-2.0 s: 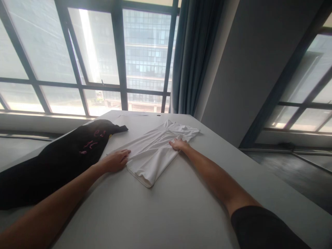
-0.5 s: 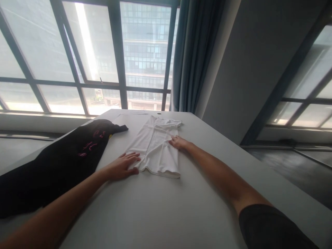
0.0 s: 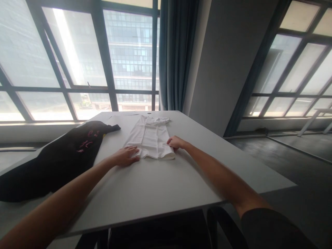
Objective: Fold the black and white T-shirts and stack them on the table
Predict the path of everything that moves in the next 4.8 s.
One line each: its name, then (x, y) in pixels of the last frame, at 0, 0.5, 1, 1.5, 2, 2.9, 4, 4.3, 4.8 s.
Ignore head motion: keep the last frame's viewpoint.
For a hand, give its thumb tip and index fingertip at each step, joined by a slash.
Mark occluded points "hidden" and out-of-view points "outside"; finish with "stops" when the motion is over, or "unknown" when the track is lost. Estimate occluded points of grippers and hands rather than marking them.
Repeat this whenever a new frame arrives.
white T-shirt: (150, 138) (155, 143) (157, 145) (158, 148) (154, 141) stops
left hand: (140, 159)/(140, 151) (130, 160)/(137, 156) (133, 154)/(136, 155) (135, 161)/(135, 161) (137, 147)/(131, 140) (134, 137)/(133, 135) (134, 135)/(134, 135) (139, 135)/(138, 133) (146, 154)/(147, 147)
right hand: (167, 148)/(166, 145) (185, 151)/(179, 148) (183, 151)/(182, 150) (188, 152)/(186, 150) (175, 141)/(177, 139) (172, 135)/(171, 131) (171, 137)/(170, 133) (172, 137)/(172, 133) (167, 148)/(166, 142)

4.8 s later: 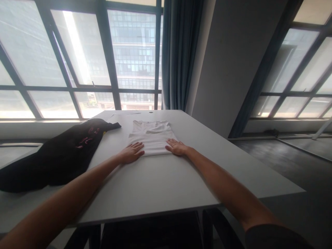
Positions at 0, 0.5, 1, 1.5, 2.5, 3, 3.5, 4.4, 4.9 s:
white T-shirt: (152, 138) (152, 140) (153, 138) (154, 143) (149, 140) (150, 142) (151, 145) (150, 144) (172, 134)
left hand: (144, 153)/(145, 146) (125, 154)/(131, 147) (133, 145)/(130, 148) (135, 157)/(138, 155) (127, 140)/(128, 134) (147, 150)/(147, 144) (138, 146)/(134, 141) (140, 149)/(140, 144) (133, 148)/(134, 145)
right hand: (165, 147)/(165, 142) (181, 147)/(175, 141) (178, 144)/(175, 143) (179, 151)/(177, 147) (173, 137)/(171, 131) (163, 142)/(162, 135) (166, 143)/(167, 139) (157, 159)/(153, 149) (173, 141)/(175, 137)

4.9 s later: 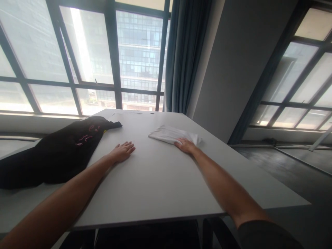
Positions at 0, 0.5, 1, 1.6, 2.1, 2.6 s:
white T-shirt: (174, 136) (204, 139) (208, 141) (209, 140) (219, 145) (220, 145)
black T-shirt with pink lettering: (61, 149) (61, 149) (61, 149) (61, 149) (53, 149) (55, 151)
right hand: (174, 143)/(176, 140) (194, 140)/(205, 142) (192, 142)/(198, 141) (199, 142)/(202, 141) (203, 141)/(208, 143) (193, 140)/(196, 138)

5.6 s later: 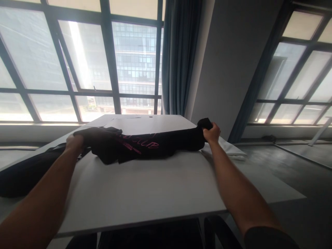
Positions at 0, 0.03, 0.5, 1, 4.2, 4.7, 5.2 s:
black T-shirt with pink lettering: (145, 145) (145, 145) (145, 150) (147, 152) (150, 140) (149, 144) (147, 140)
left hand: (87, 135)/(84, 132) (89, 135)/(86, 131) (114, 138)/(109, 131) (105, 149)/(100, 144) (123, 121)/(116, 115) (120, 148)/(117, 138) (117, 144)/(116, 136)
right hand: (202, 128)/(205, 124) (202, 128)/(204, 124) (188, 134)/(189, 134) (177, 141)/(179, 147) (170, 120)/(173, 116) (168, 143)/(170, 137) (170, 135)/(172, 132)

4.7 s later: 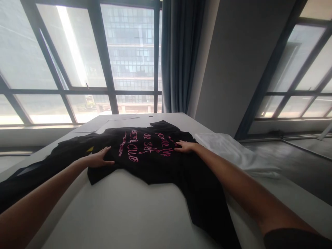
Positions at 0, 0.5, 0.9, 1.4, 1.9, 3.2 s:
black T-shirt with pink lettering: (149, 152) (147, 146) (148, 147) (149, 149) (148, 151) (142, 152)
left hand: (114, 163)/(111, 147) (110, 157)/(109, 144) (104, 164)/(105, 149) (95, 177)/(94, 167) (86, 174)/(88, 172) unknown
right hand: (173, 152)/(175, 143) (175, 140)/(176, 136) (179, 142)/(178, 139) (202, 159)/(193, 154) (209, 169)/(204, 168) (213, 160)/(201, 152)

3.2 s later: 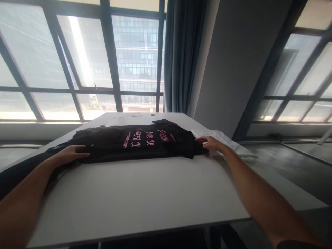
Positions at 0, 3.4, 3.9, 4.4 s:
right hand: (203, 147)/(194, 141) (190, 144)/(192, 141) (184, 140)/(188, 136) (185, 127)/(185, 125)

